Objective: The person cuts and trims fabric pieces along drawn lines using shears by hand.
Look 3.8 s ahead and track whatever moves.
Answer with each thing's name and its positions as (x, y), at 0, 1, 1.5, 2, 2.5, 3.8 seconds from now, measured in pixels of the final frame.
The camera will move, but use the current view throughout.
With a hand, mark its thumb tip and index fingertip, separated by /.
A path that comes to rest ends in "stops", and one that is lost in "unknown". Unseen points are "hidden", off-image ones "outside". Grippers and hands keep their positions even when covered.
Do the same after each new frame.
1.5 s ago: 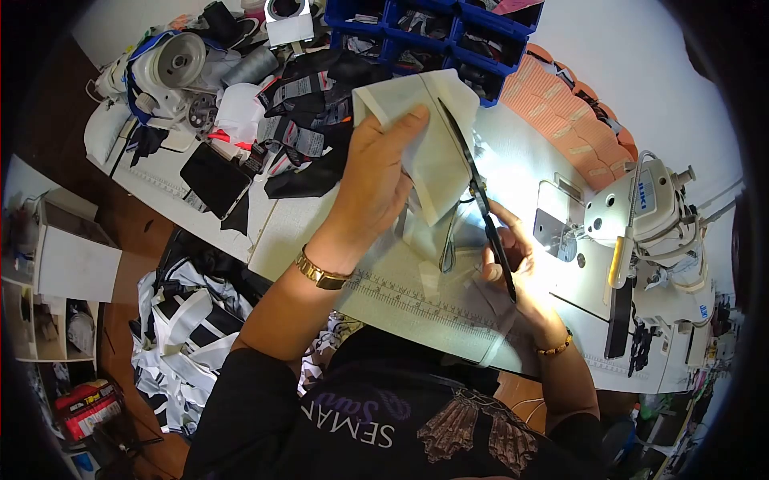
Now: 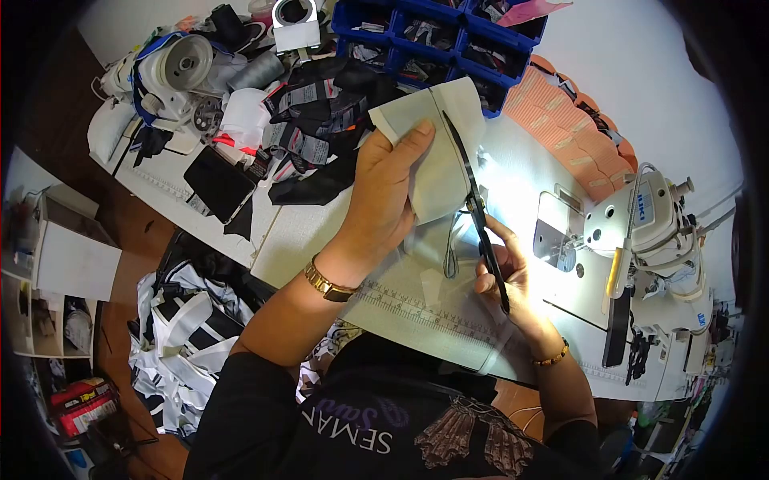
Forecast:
black fabric shears: (477, 206) (476, 209) (475, 208) (476, 209) (483, 212) (585, 111)
white fabric piece with dark line: (435, 151) (431, 158) (431, 158) (422, 155) (432, 169) (592, 27)
left hand: (429, 123)/(447, 118) (419, 119)/(441, 112) (423, 118)/(441, 114) (412, 114)/(429, 106) (422, 120)/(436, 111) unknown
right hand: (467, 287)/(482, 216) (476, 295)/(482, 216) (471, 294)/(476, 217) (470, 288)/(481, 219) (499, 273)/(493, 221) (577, 234)/(577, 124)

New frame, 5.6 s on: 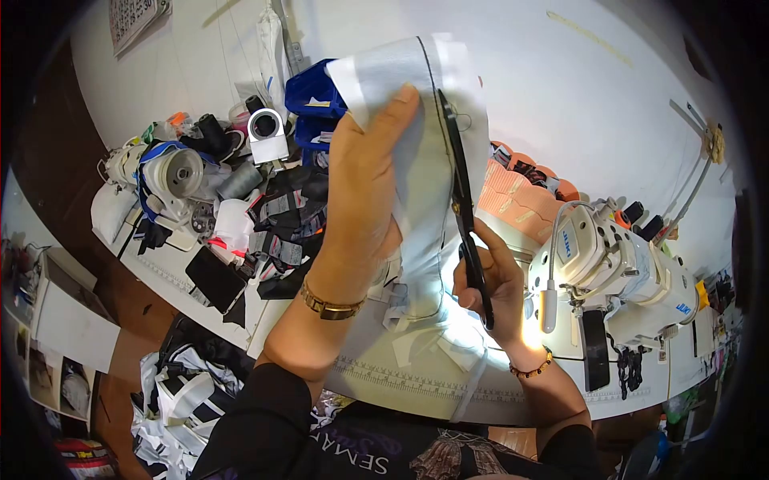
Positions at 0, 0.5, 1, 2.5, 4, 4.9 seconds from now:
black fabric shears: (463, 210) (460, 210) (460, 211) (477, 217) (465, 298) (463, 300)
white fabric piece with dark line: (427, 168) (424, 167) (424, 168) (441, 168) (421, 261) (417, 265)
left hand: (406, 89)/(427, 88) (405, 86)/(437, 85) (400, 88)/(433, 78) (416, 105)/(439, 93) (419, 240)/(432, 235) (415, 246)/(423, 232)
right hand: (452, 308)/(469, 216) (450, 305)/(467, 218) (447, 304)/(464, 219) (460, 316)/(475, 219) (464, 354)/(465, 306) (460, 357)/(466, 304)

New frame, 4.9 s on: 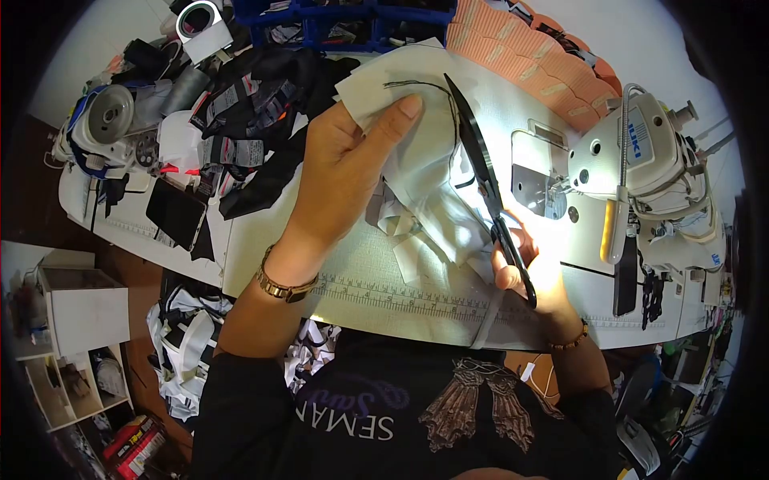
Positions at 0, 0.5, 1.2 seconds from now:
white fabric piece with dark line: (421, 144) (412, 159) (396, 163)
left hand: (415, 112)/(426, 90) (418, 123)/(424, 100) (398, 117)/(407, 104)

